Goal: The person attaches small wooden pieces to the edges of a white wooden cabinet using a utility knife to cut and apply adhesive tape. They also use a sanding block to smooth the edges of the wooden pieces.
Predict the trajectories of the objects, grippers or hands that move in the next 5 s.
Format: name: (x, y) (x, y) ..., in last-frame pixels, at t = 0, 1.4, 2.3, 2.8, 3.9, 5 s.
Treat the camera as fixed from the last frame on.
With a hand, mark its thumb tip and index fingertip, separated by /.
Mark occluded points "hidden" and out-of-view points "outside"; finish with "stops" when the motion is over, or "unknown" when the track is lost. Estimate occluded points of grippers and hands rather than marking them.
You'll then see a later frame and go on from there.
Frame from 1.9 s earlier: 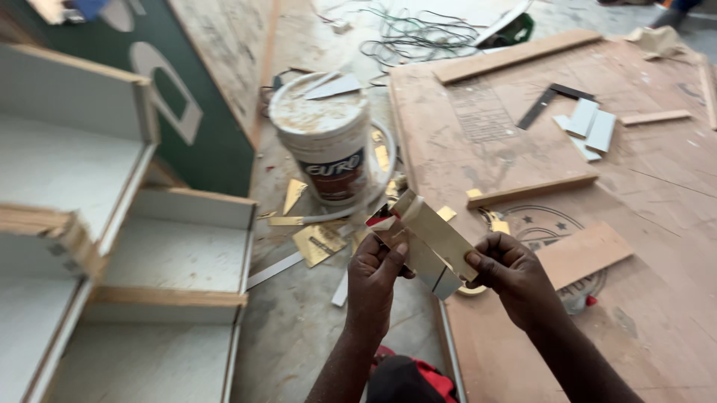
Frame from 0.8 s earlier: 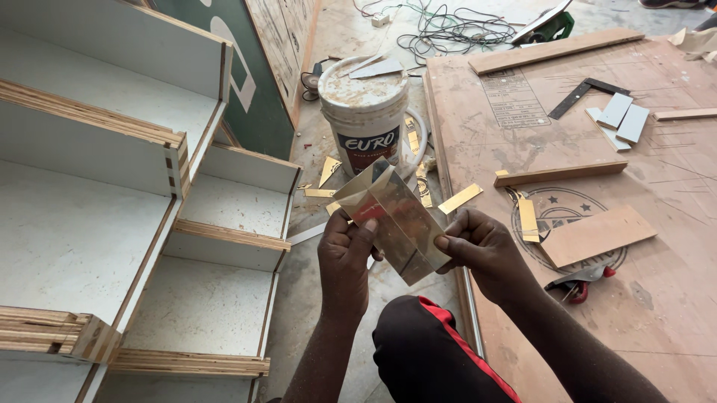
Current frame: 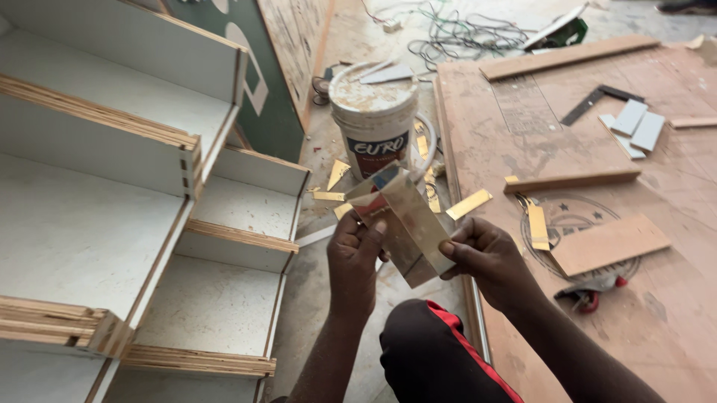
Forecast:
gold laminate strip: (418, 222) (469, 232) (383, 288) (356, 293) (287, 332) outside
bunch of gold laminate strips: (391, 235) (442, 203) (533, 275) (533, 275) hidden hidden
left hand: (381, 225)/(383, 212) (452, 226)/(455, 220) (360, 282)/(350, 252) (351, 331)/(341, 345) outside outside
right hand: (450, 246)/(454, 245) (498, 260)/(501, 262) (413, 298)/(416, 297) (363, 261)/(360, 254) (296, 316)/(282, 311) outside

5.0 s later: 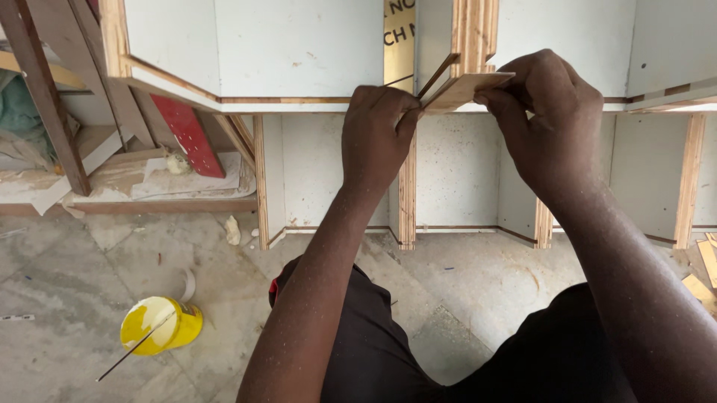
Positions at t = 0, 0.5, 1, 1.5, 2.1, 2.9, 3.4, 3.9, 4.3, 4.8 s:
left hand: (417, 110)/(414, 108) (418, 110)/(414, 107) (418, 107)/(413, 105) (421, 103)/(415, 103) (423, 110)/(416, 97) (429, 111)/(417, 92) (424, 115)/(420, 92) (426, 122)/(421, 100) (436, 116)/(420, 111) (430, 117)/(417, 108)
right hand: (488, 84)/(511, 86) (486, 75)/(512, 77) (479, 79)/(507, 83) (478, 78)/(509, 85) (479, 82)/(503, 79) (475, 91)/(502, 87) (479, 92)/(508, 90) stops

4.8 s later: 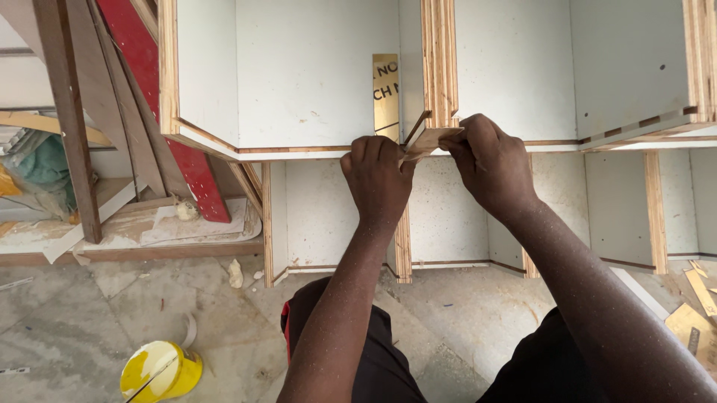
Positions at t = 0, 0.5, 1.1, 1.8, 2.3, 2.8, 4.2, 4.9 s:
gold laminate strip: (430, 141) (431, 140) (433, 139) (436, 144) (434, 144) (435, 142) (632, 186) (581, 195)
left hand: (410, 161)/(398, 154) (411, 156)/(398, 152) (401, 163)/(395, 147) (407, 161)/(400, 155) (406, 166)/(400, 153) (400, 169)/(397, 152) (572, 169)/(568, 144) (562, 190)/(561, 179)
right hand: (447, 140)/(463, 132) (446, 140)/(465, 138) (450, 142)/(470, 140) (449, 145)/(470, 145) (449, 146)/(467, 147) (450, 145)/(469, 144) (591, 231)/(577, 236) (608, 227)/(614, 205)

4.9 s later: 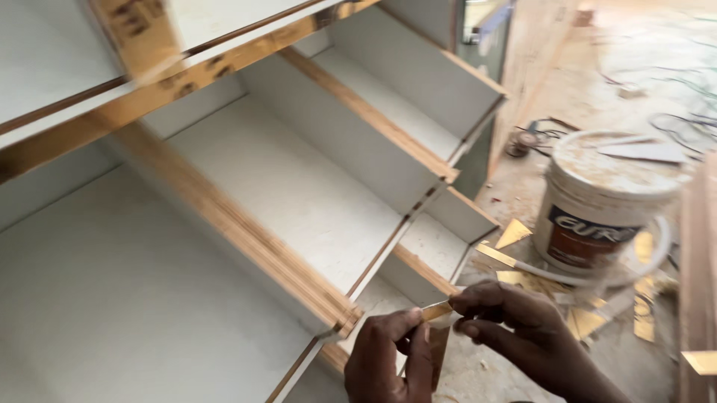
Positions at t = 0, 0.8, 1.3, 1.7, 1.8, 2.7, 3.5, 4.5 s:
gold laminate strip: (437, 313) outside outside outside outside outside outside outside
left hand: (424, 328)/(414, 317) outside outside outside outside outside outside outside
right hand: (474, 324)/(461, 298) outside outside outside outside outside outside outside

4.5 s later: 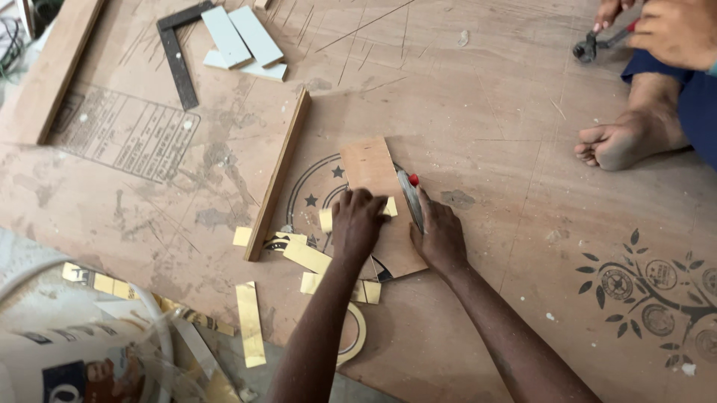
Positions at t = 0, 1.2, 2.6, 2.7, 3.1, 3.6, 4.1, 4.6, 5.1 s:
gold laminate strip: (357, 214) (341, 172) (335, 176) (339, 171) (336, 173) (334, 171) (341, 175) stops
grey hand plane with red knob: (412, 204) (364, 137) (353, 153) (353, 146) (349, 147) (355, 152) (348, 139) (355, 157) (352, 144)
flat rectangular plywood piece: (382, 207) (341, 154) (332, 161) stops
left hand: (388, 218)/(384, 200) (368, 166)/(363, 150) (368, 166)/(361, 151) (369, 166)/(362, 152) (367, 165)/(360, 150) (365, 163)/(360, 148) (370, 167)/(364, 152) stops
right hand: (410, 226)/(422, 186) (384, 173)/(386, 130) (389, 184)/(384, 145) (389, 181)/(386, 142) (386, 181)/(384, 142) (391, 187)/(385, 147) (383, 174)/(382, 136) (391, 192)/(386, 152) (386, 180)/(386, 141)

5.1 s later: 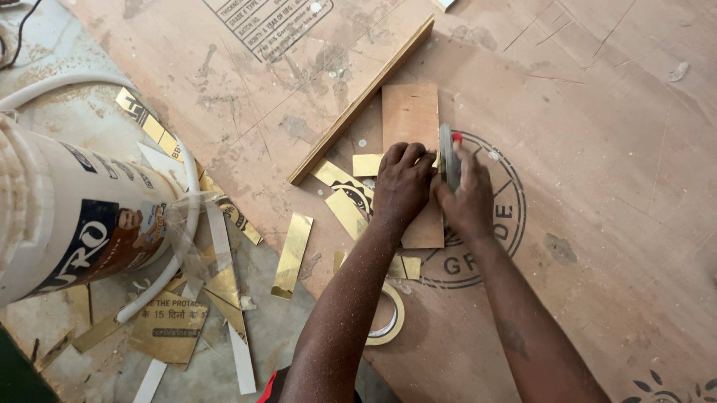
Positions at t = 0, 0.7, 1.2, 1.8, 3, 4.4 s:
grey hand plane with red knob: (449, 158) (453, 159) (453, 170) stops
right hand: (439, 187)/(460, 147) (443, 188)/(463, 148) (444, 207)/(461, 165) (439, 196)/(458, 156) stops

